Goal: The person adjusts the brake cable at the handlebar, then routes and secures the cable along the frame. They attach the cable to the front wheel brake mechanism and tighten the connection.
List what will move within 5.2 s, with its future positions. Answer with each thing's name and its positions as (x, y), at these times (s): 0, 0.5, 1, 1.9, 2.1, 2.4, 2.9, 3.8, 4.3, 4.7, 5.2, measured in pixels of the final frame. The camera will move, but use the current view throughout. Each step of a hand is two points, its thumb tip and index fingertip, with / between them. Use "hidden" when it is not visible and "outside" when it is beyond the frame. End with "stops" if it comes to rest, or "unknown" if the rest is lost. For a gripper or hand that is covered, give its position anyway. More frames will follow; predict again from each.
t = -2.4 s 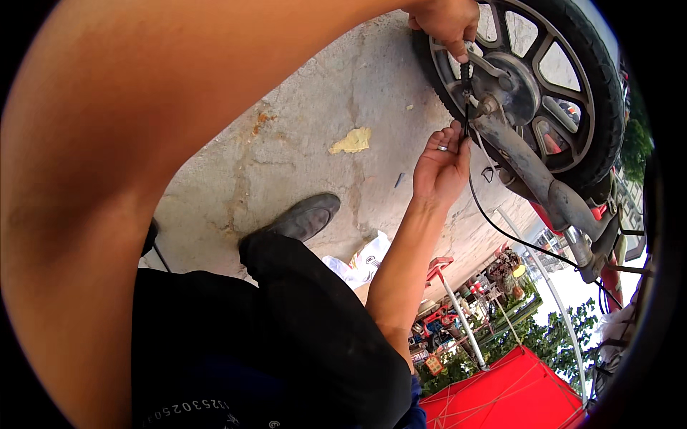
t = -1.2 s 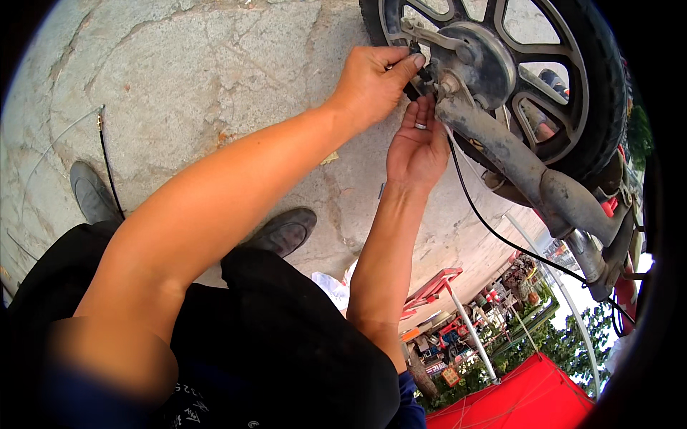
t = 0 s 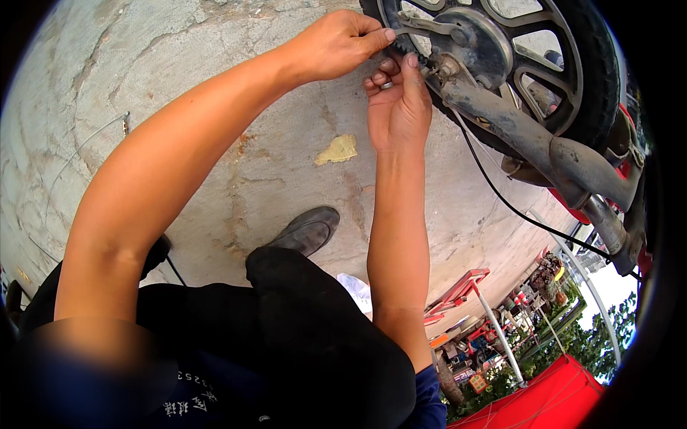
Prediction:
black brake cable with threaded end: (494, 189) (486, 181) (492, 184) (484, 190) (494, 180) (484, 180) (502, 176) (496, 174) (496, 175) (421, 78) (415, 74)
left hand: (398, 34)/(375, 58) (396, 16)/(378, 42) (387, 22)/(368, 51) (389, 16)/(364, 38) (375, 24)/(347, 44) (378, 38)/(350, 38) (390, 26)/(398, 17) (393, 22)/(400, 11) (389, 26)/(389, 14) (384, 33)/(391, 25) (392, 43)/(400, 43)
right hand: (416, 57)/(397, 57) (413, 40)/(399, 39) (403, 41)/(394, 45) (405, 37)/(386, 41) (393, 35)/(380, 49) (396, 47)/(381, 61) (393, 50)/(375, 61) (412, 58)/(396, 53) (416, 53)/(403, 51) (413, 59)/(400, 61) (408, 59)/(398, 56)

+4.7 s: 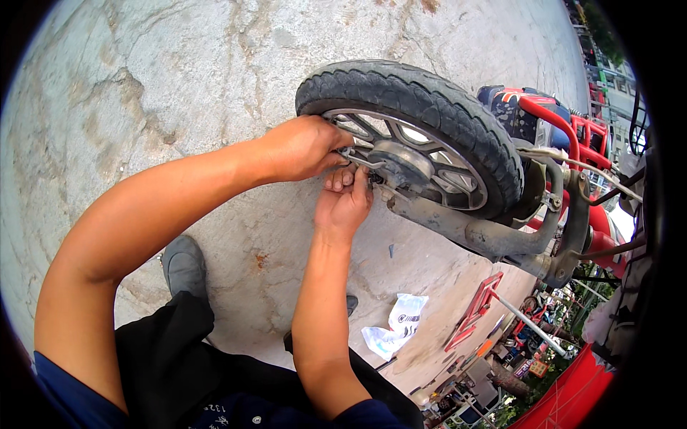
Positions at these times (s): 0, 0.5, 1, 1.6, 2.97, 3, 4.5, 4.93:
black brake cable with threaded end: (375, 181) (370, 177) (376, 179) (376, 180) (376, 180) (376, 179) (447, 244) (445, 242)
left hand: (337, 162)/(340, 151) (345, 167)/(351, 158) (344, 166)/(355, 152) (337, 162)/(341, 151) (338, 161)/(340, 150) (338, 161)/(340, 150) (276, 161)/(298, 150) (275, 172)/(295, 166)

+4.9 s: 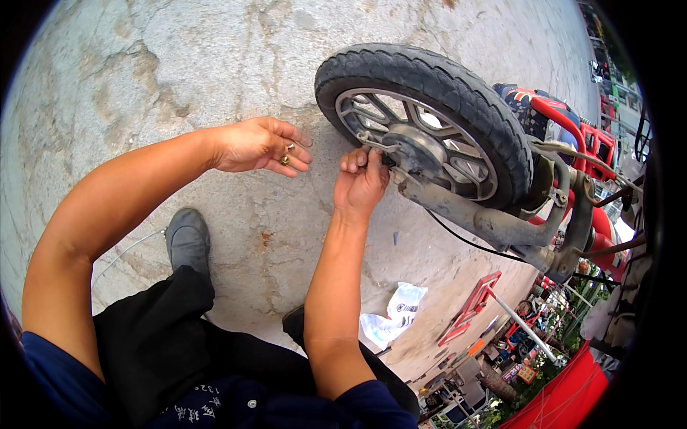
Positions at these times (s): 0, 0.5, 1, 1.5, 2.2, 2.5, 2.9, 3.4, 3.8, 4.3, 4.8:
brass adjusting nut: (284, 161) (297, 158) (310, 155) (315, 149) (323, 141) (341, 130) (356, 126) stops
small metal barrel pin: (290, 147) (304, 146) (320, 146) (302, 170) (283, 200) stops
left hand: (289, 150)/(309, 146) (327, 128)/(328, 134) (316, 146)/(335, 146) (273, 200)/(288, 197) (325, 145)/(336, 144) (341, 134)/(347, 130) (348, 131)/(352, 124) (360, 126)/(355, 132) (367, 123)/(356, 137) (363, 134)/(363, 132) (370, 132)/(354, 133)

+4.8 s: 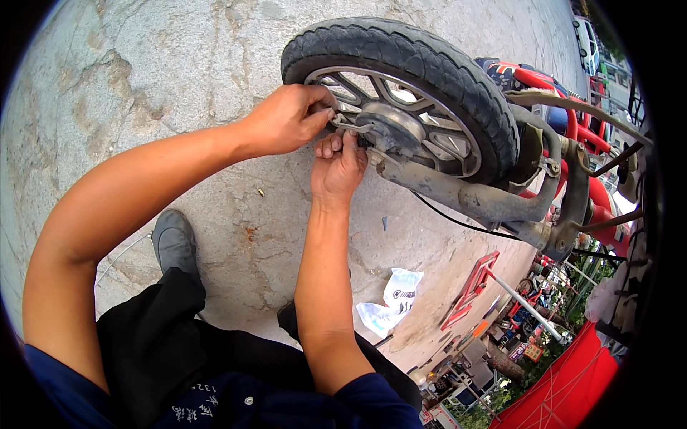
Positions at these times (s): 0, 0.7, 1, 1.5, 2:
left hand: (341, 114)/(327, 117) (332, 113)/(315, 111) (335, 116)/(322, 113) (330, 116)/(316, 117) (327, 113)/(318, 108)

